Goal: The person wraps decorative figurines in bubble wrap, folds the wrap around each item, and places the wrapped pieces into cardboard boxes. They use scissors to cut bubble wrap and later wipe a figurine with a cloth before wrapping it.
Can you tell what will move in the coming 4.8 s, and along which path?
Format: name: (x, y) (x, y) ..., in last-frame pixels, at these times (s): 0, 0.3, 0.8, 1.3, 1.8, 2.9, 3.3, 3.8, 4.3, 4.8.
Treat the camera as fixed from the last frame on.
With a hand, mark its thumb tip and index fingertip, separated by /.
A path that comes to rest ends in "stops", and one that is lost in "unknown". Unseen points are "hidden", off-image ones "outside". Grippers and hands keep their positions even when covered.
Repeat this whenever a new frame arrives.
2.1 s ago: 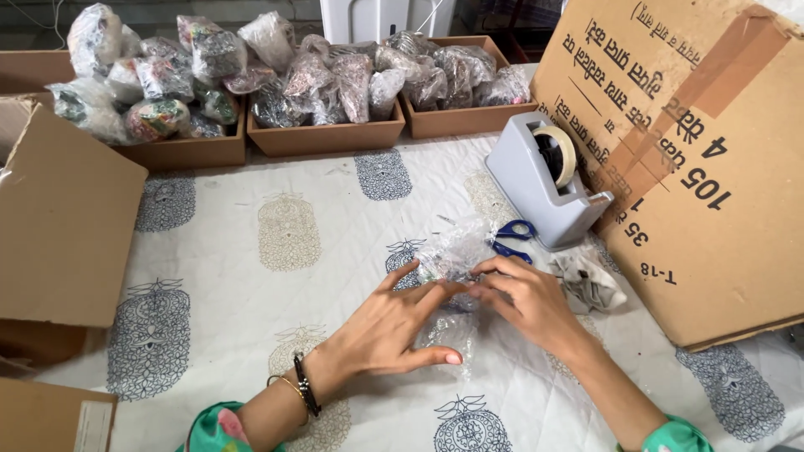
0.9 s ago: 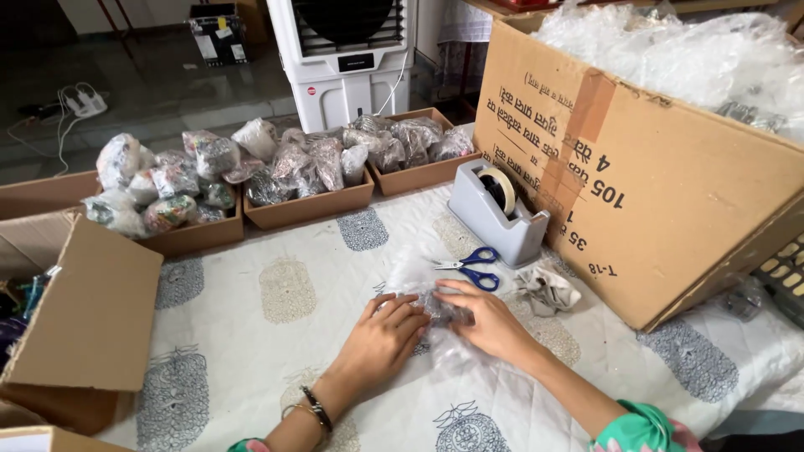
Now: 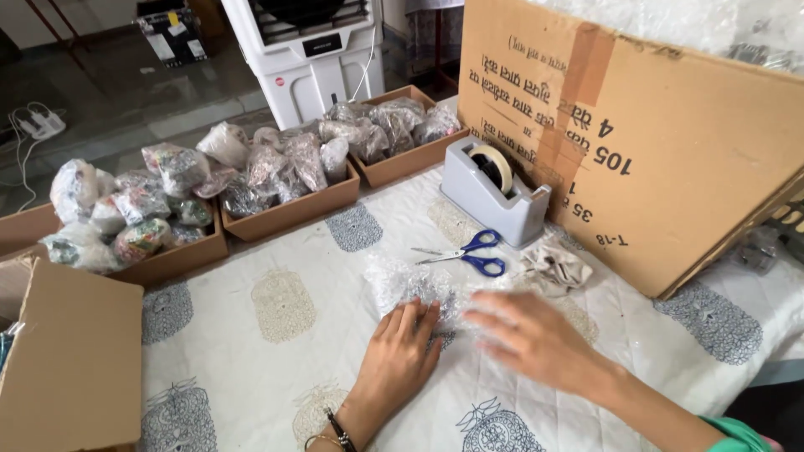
right hand: (481, 348)/(468, 318) (516, 361)/(505, 337) (521, 329)/(512, 321) (542, 194)/(544, 185) (529, 195)/(536, 197) (529, 192)/(527, 184) (539, 198)/(558, 188) (552, 209)/(574, 201) (559, 214)/(575, 207) (458, 293)/(467, 284)

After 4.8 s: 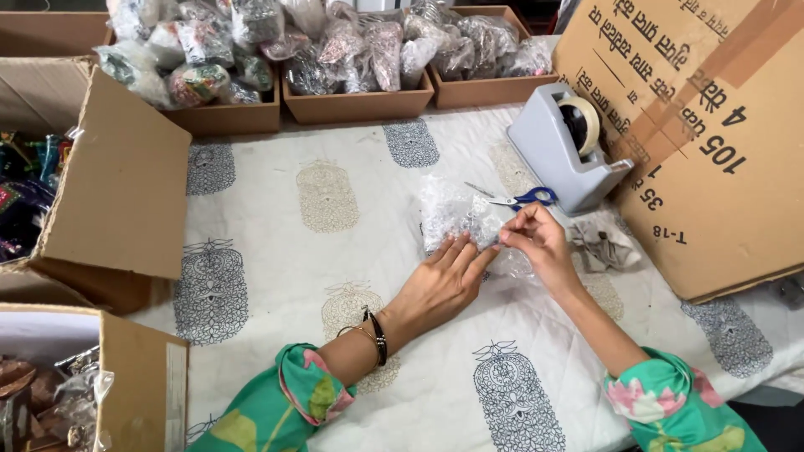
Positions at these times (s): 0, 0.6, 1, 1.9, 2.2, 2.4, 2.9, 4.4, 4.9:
figurine in bubble wrap: (462, 226) (460, 225) (461, 226) (455, 220) (450, 216) (451, 217) (464, 221) (447, 250) (445, 237)
left hand: (473, 273)/(490, 241) (478, 278)/(487, 242) (474, 274)/(485, 244) (467, 269)/(480, 238) (463, 270)/(478, 238) (461, 263)/(469, 237) (466, 263)/(476, 240) (448, 213)/(408, 162) (451, 218)/(416, 181)
right hand: (506, 234)/(518, 228) (495, 244)/(509, 236) (493, 240)/(504, 236) (487, 250)/(500, 243) (486, 252)/(496, 241) (485, 252)/(496, 239) (506, 253)/(503, 242) (491, 210)/(493, 193) (465, 233)/(481, 180)

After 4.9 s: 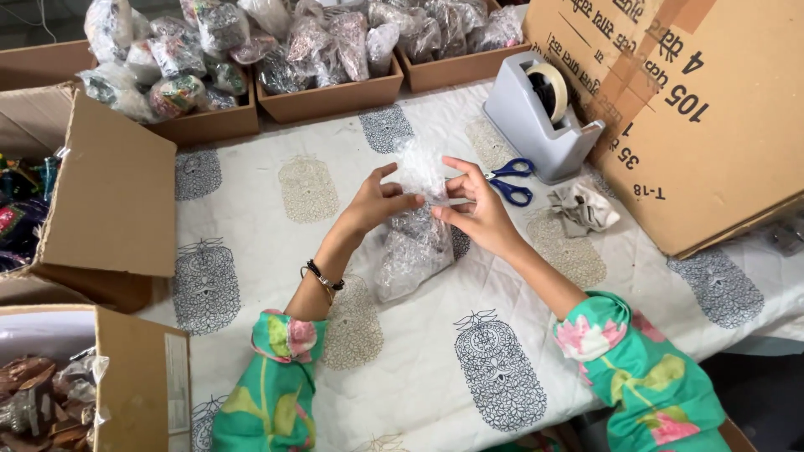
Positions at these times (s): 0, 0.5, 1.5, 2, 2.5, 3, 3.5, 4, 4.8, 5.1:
figurine in bubble wrap: (417, 220) (420, 217) (428, 225) (434, 224) (437, 228) (440, 225) (441, 229) (446, 231) (448, 230) (439, 208)
left hand: (422, 201)/(390, 168) (429, 197)/(425, 169) (416, 166)/(413, 144) (442, 221)/(427, 214) (448, 226)/(436, 208) (451, 241)/(444, 215) (447, 243)/(438, 218) (451, 239)/(443, 216) (450, 231)/(440, 226) (443, 209)/(427, 216)
right hand: (434, 214)/(446, 161) (440, 209)/(440, 179) (461, 207)/(453, 209) (459, 207)/(454, 212) (452, 210)/(448, 174) (450, 211)/(447, 186) (450, 228)/(443, 189) (455, 226)/(449, 186) (499, 188)/(494, 141) (601, 128)/(615, 121)

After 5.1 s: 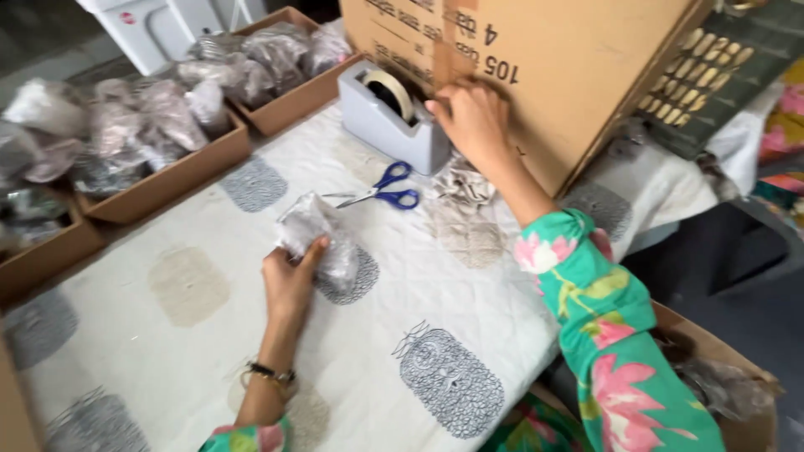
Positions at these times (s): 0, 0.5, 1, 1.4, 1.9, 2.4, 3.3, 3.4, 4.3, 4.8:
figurine in bubble wrap: (319, 239) (318, 239) (316, 240) (314, 239) (312, 239) (311, 232) (318, 233) (318, 233) (310, 236) (326, 218)
left hand: (323, 238)/(314, 250) (325, 238)/(310, 258) (323, 237)/(312, 249) (320, 237)/(310, 249) (319, 237)/(308, 250) (318, 236)/(308, 241) (323, 238)/(314, 240) (323, 238)/(316, 240) (304, 236)/(308, 233) (307, 235)/(278, 207)
right hand: (429, 106)/(439, 95) (424, 111)/(437, 108) (427, 96)/(424, 91) (437, 92)/(457, 78) (445, 119)/(459, 112) (432, 111)/(442, 102) (336, 236)/(347, 221) (337, 235)/(348, 221) (347, 206)/(343, 190) (344, 213)/(345, 173)

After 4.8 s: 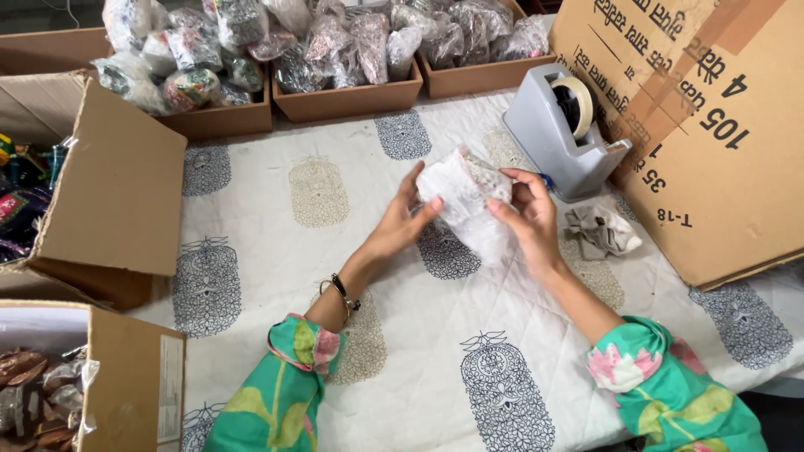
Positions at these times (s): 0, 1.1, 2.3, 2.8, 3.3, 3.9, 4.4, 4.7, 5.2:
figurine in bubble wrap: (467, 201) (442, 214) (449, 209) stops
left hand: (447, 208)/(428, 172) (442, 202)/(421, 190) (450, 209)/(425, 190) (459, 222)/(438, 190) (461, 224)/(444, 197) (459, 220)/(448, 193) (455, 219)/(439, 193) stops
right hand: (489, 206)/(504, 171) (456, 242)/(459, 203) (479, 210)/(483, 188) (472, 223)/(483, 203) (469, 222)/(485, 187) (477, 223)/(505, 176) (602, 134)/(614, 134) (599, 142)/(611, 143) (608, 138)/(613, 137)

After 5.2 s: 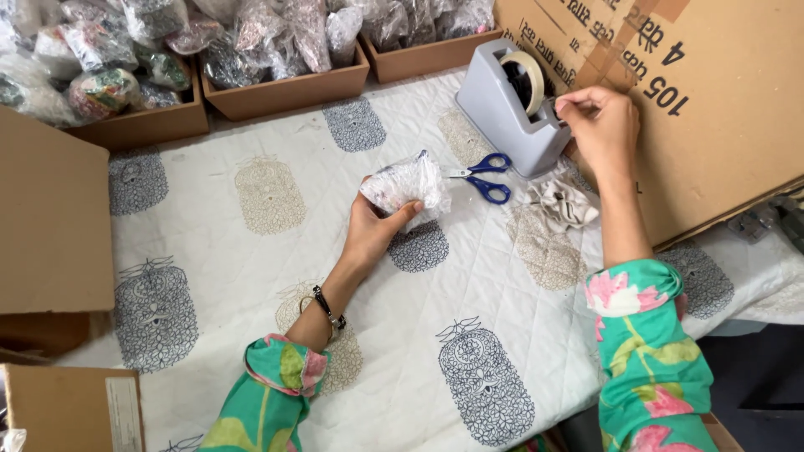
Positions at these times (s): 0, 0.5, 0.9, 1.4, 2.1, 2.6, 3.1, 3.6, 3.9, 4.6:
figurine in bubble wrap: (407, 188) (405, 186) (401, 185) (384, 174) (388, 178) (392, 177) stops
left hand: (420, 204)/(399, 179) (417, 204)/(398, 179) (413, 199)/(395, 179) (401, 190)/(382, 173) (403, 191)/(389, 176) (407, 190)/(383, 171) (415, 196)/(389, 176) (413, 194)/(386, 176) (415, 196)/(386, 177) (409, 188)/(379, 173)
right hand: (561, 104)/(566, 103) (566, 105)/(594, 88) (567, 111)/(597, 109) (570, 127)/(593, 126) (565, 144)/(589, 141) (484, 175)/(503, 166) (436, 189)/(457, 185) (439, 197)/(460, 196) (436, 196)/(454, 193) (423, 186)/(441, 183)

